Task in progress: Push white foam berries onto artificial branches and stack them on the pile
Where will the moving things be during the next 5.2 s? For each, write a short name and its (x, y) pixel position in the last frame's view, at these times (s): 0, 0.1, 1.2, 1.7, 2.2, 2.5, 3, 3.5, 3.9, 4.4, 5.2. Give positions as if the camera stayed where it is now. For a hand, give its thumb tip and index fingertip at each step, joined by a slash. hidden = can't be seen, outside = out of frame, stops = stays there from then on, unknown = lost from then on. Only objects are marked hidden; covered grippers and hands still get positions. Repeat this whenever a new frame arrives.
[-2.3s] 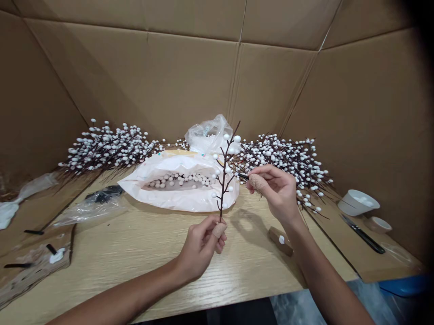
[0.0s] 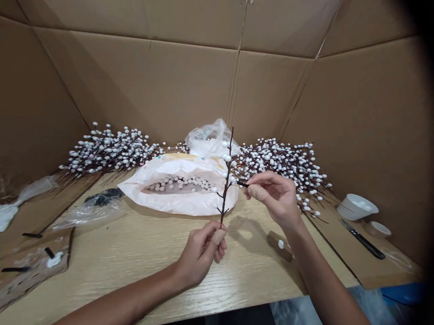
brown artificial branch with white berries: (227, 179) (228, 179) (237, 183) (237, 183) (235, 184) (236, 182) (218, 182) (212, 180) (214, 180) stops
short black glue applicator stick: (243, 185) (252, 176) (261, 167) (261, 168) (261, 166) (264, 163) (271, 147) (253, 92) (248, 102) (245, 109) (243, 112)
left hand: (223, 232)/(227, 235) (224, 232)/(228, 235) (226, 237)/(230, 242) (225, 236)/(230, 242) (224, 236)/(230, 241) (225, 236)/(230, 241) (219, 229)/(223, 232) (213, 229)/(219, 226) (215, 230)/(220, 226) stops
right hand: (249, 188)/(249, 184) (259, 182)/(259, 178) (268, 172)/(266, 169) (267, 171)/(266, 168) (267, 172)/(266, 169) (271, 168)/(271, 164) (276, 142)/(275, 143) (270, 93)/(266, 95) (257, 103)/(258, 106) (252, 110)/(253, 112) (249, 117)/(253, 115)

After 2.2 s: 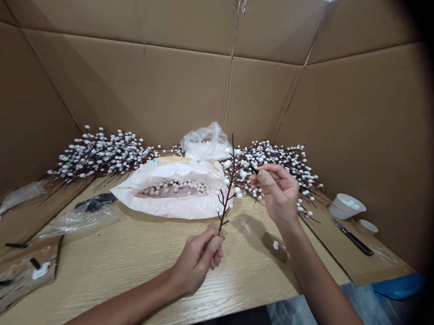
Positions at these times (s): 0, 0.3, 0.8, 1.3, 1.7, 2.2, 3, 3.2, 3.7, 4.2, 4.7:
brown artificial branch with white berries: (230, 186) (231, 184) (213, 185) (207, 183) (209, 183) stops
short black glue applicator stick: (254, 169) (257, 165) (264, 150) (242, 98) (239, 108) (236, 114) stops
left hand: (220, 239)/(225, 244) (220, 239)/(225, 244) (214, 232)/(219, 235) (209, 233)/(215, 229) stops
right hand: (260, 174)/(259, 171) (264, 170)/(264, 167) (268, 145)/(267, 146) (258, 100)/(255, 102) (247, 109)/(248, 111) (243, 116)/(244, 117) (241, 121)/(244, 119) (242, 120)/(245, 120) (243, 120)/(245, 120) (243, 121)/(245, 121) (241, 124)/(243, 122)

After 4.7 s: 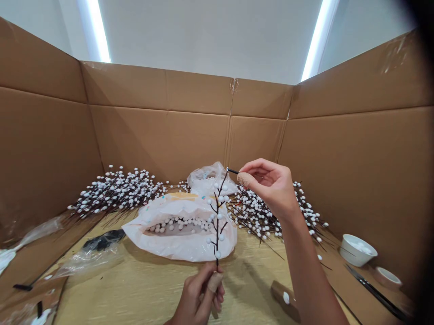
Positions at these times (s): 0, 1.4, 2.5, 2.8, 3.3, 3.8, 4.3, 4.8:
brown artificial branch with white berries: (218, 218) (220, 222) (224, 215) (226, 217) (232, 221) (234, 226) (227, 202) (212, 122)
short black glue applicator stick: (233, 171) (230, 173) (306, 289) (303, 295) (304, 296) (305, 301) hidden hidden
left hand: (218, 276)/(224, 276) (219, 280)/(225, 280) (224, 272)/(228, 270) (224, 275)/(228, 274) (227, 282)/(232, 279) (229, 286)/(233, 286) (235, 290)/(237, 292) (233, 249)/(235, 261)
right hand: (238, 176)/(240, 174) (235, 181)/(239, 176) (312, 288)/(308, 293) (311, 292)/(306, 297) (315, 297)/(306, 299) (315, 295)/(304, 287) (257, 279)/(244, 254) (227, 212)/(205, 215)

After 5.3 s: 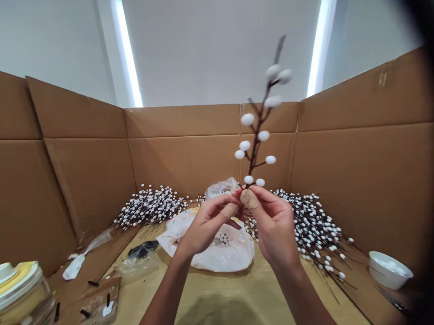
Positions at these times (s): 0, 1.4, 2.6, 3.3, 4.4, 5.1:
brown artificial branch with white berries: (258, 131) (263, 142) (244, 140) (225, 154) (216, 162) (210, 168)
left hand: (239, 207)/(245, 210) (217, 235)/(215, 229) (232, 193)/(233, 184) (233, 191)/(234, 184) (234, 194)/(235, 186) (236, 200)/(235, 195)
right hand: (242, 193)/(238, 191) (261, 186)/(255, 187) (257, 185)/(252, 193) (247, 189)/(248, 201) (245, 194)/(248, 205) (243, 200)/(249, 210)

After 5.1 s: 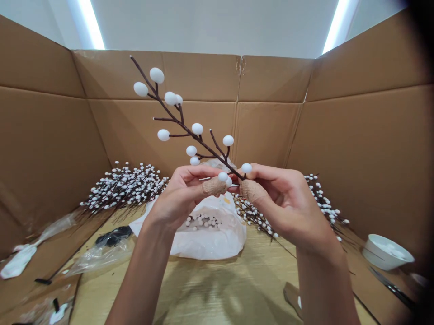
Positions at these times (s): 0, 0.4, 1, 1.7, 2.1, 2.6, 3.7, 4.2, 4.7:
brown artificial branch with white berries: (186, 129) (188, 128) (185, 122) (193, 118) (187, 120) (186, 122) (184, 135) (187, 117) (163, 133)
white foam berry: (228, 181) (228, 181) (226, 181) (226, 179) (225, 180) (226, 180) (224, 176) (219, 173) hidden
left hand: (230, 184)/(228, 176) (233, 183)/(230, 174) (229, 182)/(227, 177) (229, 180)/(227, 175) (226, 182)/(224, 174) (230, 182)/(226, 175) (229, 178)/(226, 176) (220, 176)/(220, 170) (186, 151)/(188, 141)
right hand: (240, 184)/(250, 201) (240, 181)/(239, 198) (237, 182)/(241, 196) (240, 185)/(237, 197) (236, 183)/(239, 199) (237, 182)/(229, 190) (231, 181)/(223, 190) (225, 177)/(217, 182) (203, 184)/(202, 194)

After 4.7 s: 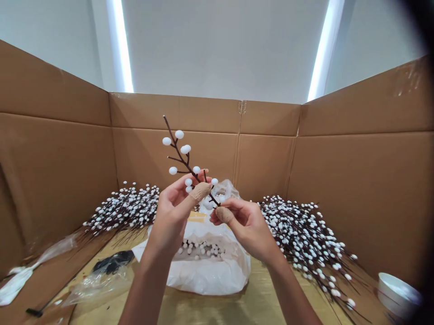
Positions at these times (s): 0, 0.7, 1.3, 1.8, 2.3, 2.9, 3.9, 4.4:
brown artificial branch with white berries: (189, 167) (187, 165) (185, 166) (179, 163) (174, 162) (168, 163) (175, 170) (205, 182)
white foam berry: hidden hidden hidden hidden hidden hidden (203, 238) (237, 200)
left hand: (208, 183)/(207, 174) (203, 182)/(198, 171) (202, 180)/(201, 182) (194, 179)/(194, 178) (186, 183)/(186, 180) (180, 185)/(179, 182) (185, 192)/(184, 192) (213, 205)/(210, 209)
right hand: (216, 209)/(214, 218) (210, 210)/(206, 213) (205, 214)/(201, 216) (202, 226)/(201, 235) (193, 260)/(195, 256) (197, 257)/(199, 248) (199, 254)/(204, 240) (237, 209)/(243, 191)

